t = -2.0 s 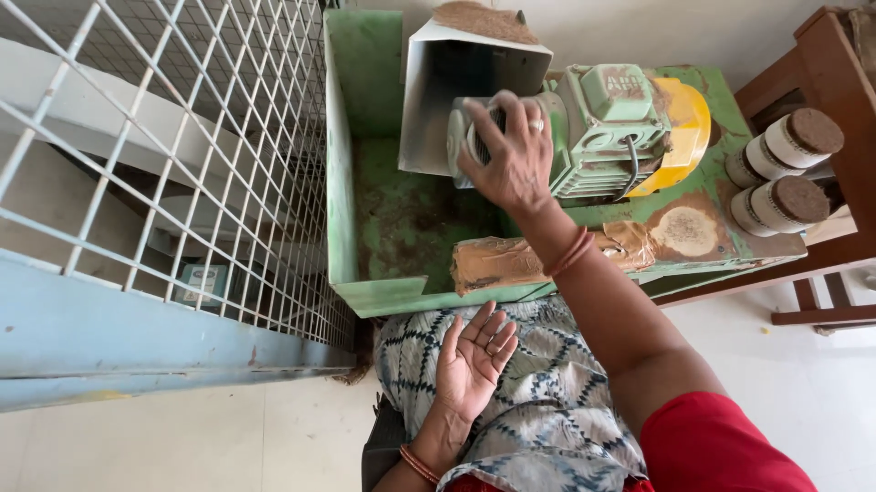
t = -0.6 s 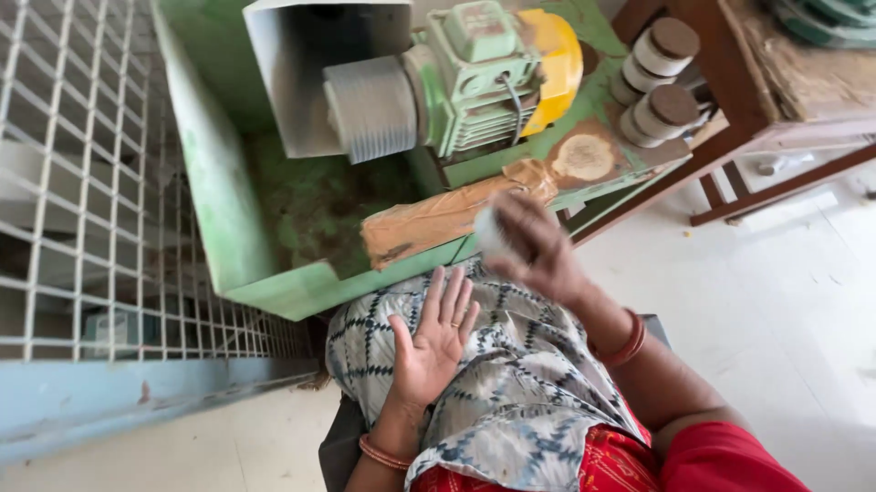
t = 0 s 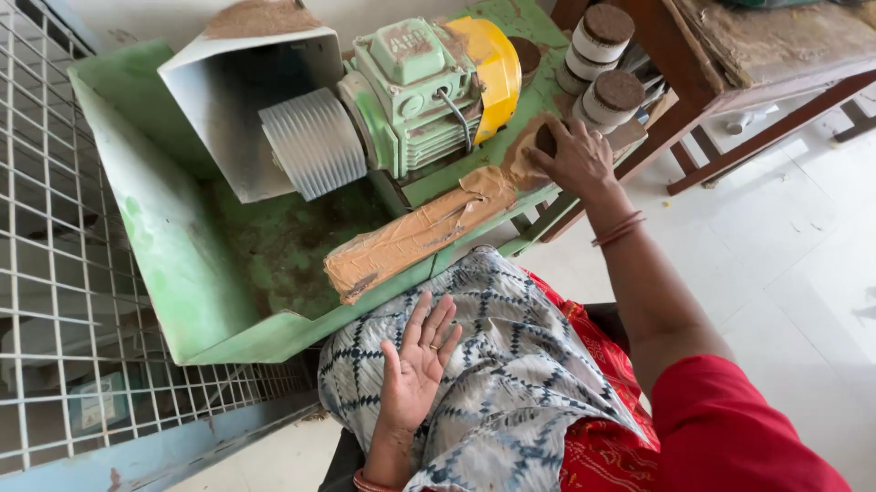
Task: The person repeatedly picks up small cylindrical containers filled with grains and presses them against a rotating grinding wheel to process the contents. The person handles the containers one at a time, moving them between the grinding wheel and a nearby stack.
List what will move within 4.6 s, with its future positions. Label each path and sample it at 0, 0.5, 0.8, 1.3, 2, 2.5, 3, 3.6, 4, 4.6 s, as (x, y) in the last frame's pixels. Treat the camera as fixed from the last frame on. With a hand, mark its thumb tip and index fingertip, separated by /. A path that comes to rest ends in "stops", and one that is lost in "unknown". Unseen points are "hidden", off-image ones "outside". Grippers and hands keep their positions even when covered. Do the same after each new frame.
white cylindrical container with brown top: (550, 142) (545, 145) (545, 150) (419, 181) (326, 181) (312, 188) (279, 140) (275, 143) (293, 115) (446, 176)
right hand: (527, 152)/(548, 114) (529, 156)/(533, 124) (530, 161)/(535, 131) (405, 197)/(401, 156) (320, 211)/(297, 174) (307, 215)/(285, 179) (275, 163)/(257, 119) (268, 172)/(247, 129) (280, 137)/(264, 94) (437, 149)/(415, 143)

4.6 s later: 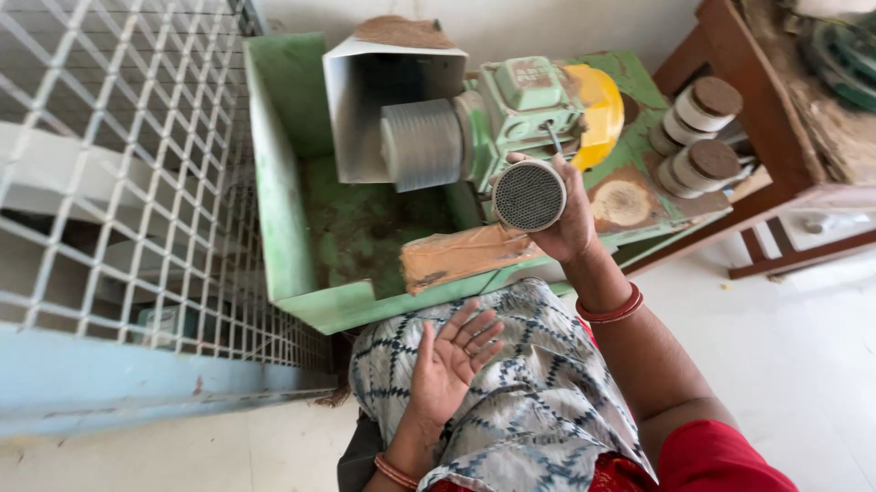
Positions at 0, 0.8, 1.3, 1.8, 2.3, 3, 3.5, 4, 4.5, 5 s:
white cylindrical container with brown top: (528, 195) (618, 196) (721, 73) (733, 78) stops
white cylindrical container with brown top: (628, 108) (628, 108) (628, 108) (628, 108) (639, 195) (606, 201) (413, 110) (410, 167) (419, 191) (406, 134)
left hand: (425, 322)/(474, 305) (414, 328)/(465, 312) (397, 330)/(445, 314) (392, 331)/(438, 314) (415, 325)/(458, 308) (431, 331)/(470, 312) (419, 327)/(455, 306) (414, 325)/(449, 305) stops
right hand: (527, 170)/(504, 162) (600, 202)/(615, 170) (691, 77)/(724, 44) (636, 167)/(629, 132) (614, 215)/(666, 182) (645, 184)/(606, 158) (385, 131)/(382, 93) (386, 174)/(381, 135) (396, 195)/(390, 156) (383, 144)/(378, 100)

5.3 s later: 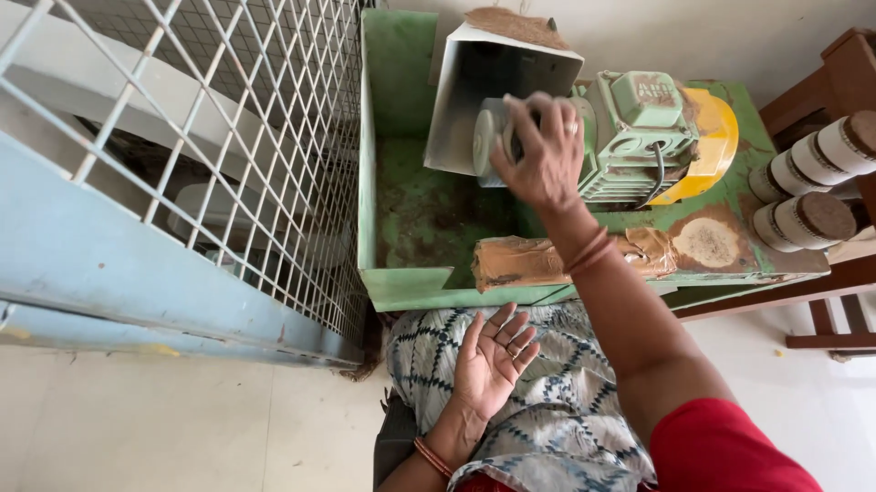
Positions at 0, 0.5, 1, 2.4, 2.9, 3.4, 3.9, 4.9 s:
white cylindrical container with brown top: (526, 138) (507, 187) (527, 151) (527, 185) (515, 147) (518, 96) (535, 93) (514, 172)
right hand: (498, 136)/(509, 98) (482, 197)/(486, 158) (501, 154)/(512, 112) (500, 191)/(505, 150) (486, 147)/(497, 109) (489, 99)/(500, 56) (505, 99)/(516, 54) (489, 183)/(493, 142)

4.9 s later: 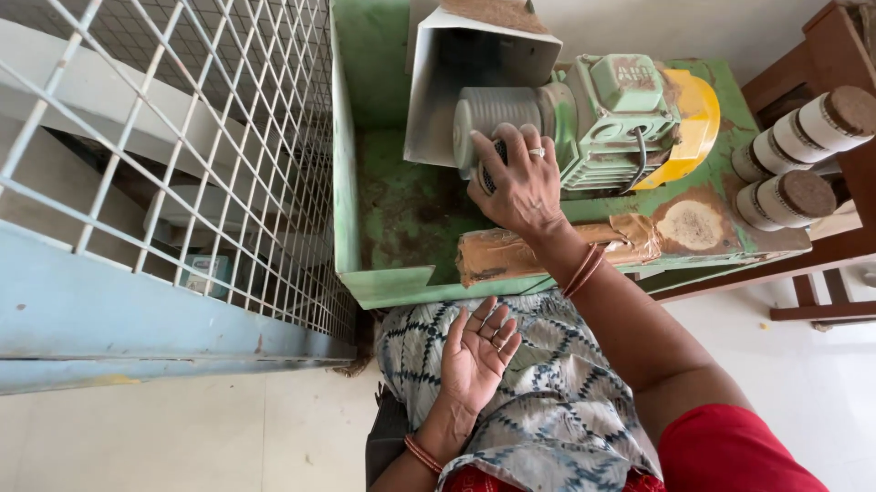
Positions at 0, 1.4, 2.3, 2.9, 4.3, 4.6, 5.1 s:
white cylindrical container with brown top: (497, 164) (515, 151) (507, 304) (700, 231) (702, 216) (697, 211) (503, 106)
left hand: (462, 312)/(492, 301) (465, 312)/(493, 301) (453, 307)/(493, 288) (481, 325)/(519, 290) (475, 315)/(523, 309) stops
right hand: (473, 175)/(476, 132) (490, 153)/(499, 111) (517, 272)/(483, 253) (658, 237)/(711, 187) (675, 224)/(694, 197) (673, 215)/(697, 188) (476, 122)/(486, 88)

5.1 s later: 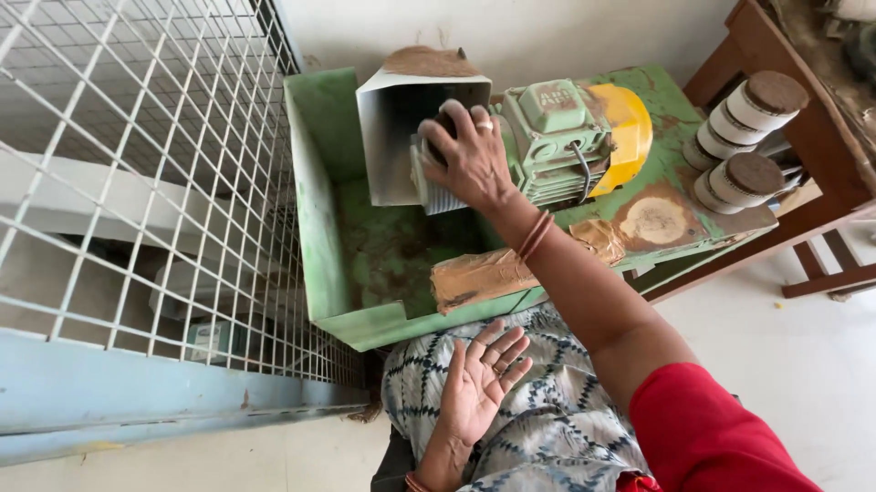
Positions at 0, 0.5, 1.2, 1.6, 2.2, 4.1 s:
white cylindrical container with brown top: (441, 142) (450, 171) (439, 143) (450, 200) (443, 180) (723, 131)
right hand: (421, 160)/(421, 130) (432, 193)/(431, 161) (421, 166)/(422, 128) (432, 217)/(435, 186) (422, 198)/(426, 169) (697, 145)/(717, 105)

